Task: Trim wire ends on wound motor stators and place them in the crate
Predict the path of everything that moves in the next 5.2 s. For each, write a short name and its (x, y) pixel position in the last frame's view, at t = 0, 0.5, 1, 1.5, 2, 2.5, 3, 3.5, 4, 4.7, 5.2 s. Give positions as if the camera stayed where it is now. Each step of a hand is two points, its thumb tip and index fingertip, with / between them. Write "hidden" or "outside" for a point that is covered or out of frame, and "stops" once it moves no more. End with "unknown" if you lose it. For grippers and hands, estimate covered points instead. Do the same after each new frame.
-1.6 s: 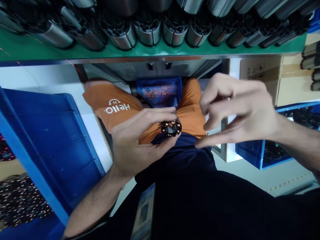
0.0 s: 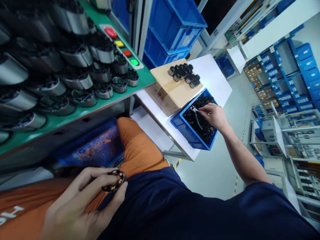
copper-wound motor stator: hidden hidden (78, 205) outside outside outside outside outside hidden hidden hidden
blue-handled wire cutters: (197, 114) (209, 111) (225, 102) (94, 202) (70, 214) (62, 200) (58, 204) (52, 217) (95, 166) (93, 172) (92, 177)
right hand: (197, 114)/(197, 114) (215, 109)/(215, 109) (216, 111)/(219, 105) (110, 201)/(62, 211) (93, 209)/outside (80, 197)/(60, 202) (75, 197)/(18, 205) (60, 222)/(2, 220) (96, 181)/(83, 155) unknown

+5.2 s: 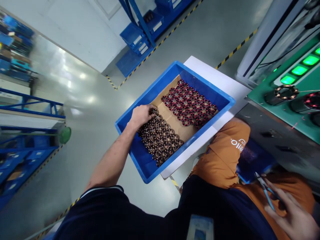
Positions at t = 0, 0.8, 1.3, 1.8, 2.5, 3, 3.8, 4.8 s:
blue-handled wire cutters: (265, 189) (262, 193) (268, 192) (274, 208) outside outside outside (288, 200)
red-wound motor stator: (307, 103) (307, 103) (307, 103) (304, 104) outside outside outside (176, 121)
left hand: (154, 114)/(156, 108) (155, 115)/(159, 113) (286, 107)/(293, 90) (310, 113)/(304, 106) outside outside outside (179, 129)/(177, 124)
right hand: (264, 203)/(264, 181) (264, 205)/(259, 186) (272, 210)/(265, 180) (276, 224)/(270, 195) outside outside (313, 238)/outside (281, 210)/(283, 190)

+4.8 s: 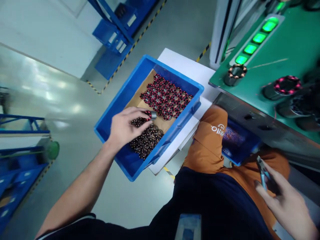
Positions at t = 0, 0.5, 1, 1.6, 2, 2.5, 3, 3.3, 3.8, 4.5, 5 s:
blue-handled wire cutters: (263, 173) (269, 165) (301, 182) (291, 210) (306, 218) (298, 210) (291, 202) (293, 201) (284, 182) (249, 168) (240, 171)
red-wound motor stator: (149, 116) (170, 118) hidden hidden hidden hidden hidden hidden hidden hidden hidden
copper-wound motor stator: (235, 74) (235, 74) (235, 74) (276, 179) (289, 195) (271, 184) (293, 180) (294, 183) (226, 141) (136, 107) (138, 108)
left hand: (154, 123)/(152, 119) (170, 125)/(171, 121) (229, 84)/(230, 71) (291, 185)/(283, 184) (305, 210)/(303, 207) (295, 202)/(282, 193) outside/(295, 185) outside/(299, 191) (234, 151)/(221, 145) (141, 106)/(135, 107) (194, 91)/(185, 83)
right hand: (257, 182)/(259, 165) (256, 172)/(264, 166) (277, 181)/(273, 175) (282, 215)/(286, 184) (290, 225)/(298, 192) (289, 216)/(283, 186) (280, 200)/(296, 180) (280, 197)/(291, 179) (269, 188)/(275, 164) (245, 179)/(244, 157) (242, 181)/(238, 159)

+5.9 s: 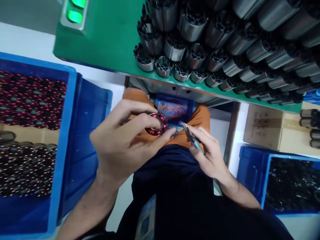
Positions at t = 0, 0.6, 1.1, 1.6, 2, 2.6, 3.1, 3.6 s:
blue-handled wire cutters: (193, 139) (190, 142) (193, 127) (188, 136) (189, 134) (185, 124) (175, 121) (169, 125)
red-wound motor stator: (155, 124) (161, 136) (157, 122) (169, 120) (171, 121) (50, 135) outside outside
left hand: (172, 127)/(158, 127) (174, 138)/(165, 137) (168, 128)/(158, 126) (176, 126)/(170, 122) (177, 126)/(172, 123) (60, 139)/(48, 137) (7, 134)/(1, 136) outside/(0, 130)
right hand: (191, 146)/(183, 125) (189, 151)/(176, 130) (190, 138)/(181, 120) (185, 139)/(180, 120) (185, 139)/(182, 122) (181, 133)/(187, 113) (174, 129)/(176, 109) (166, 134)/(170, 115)

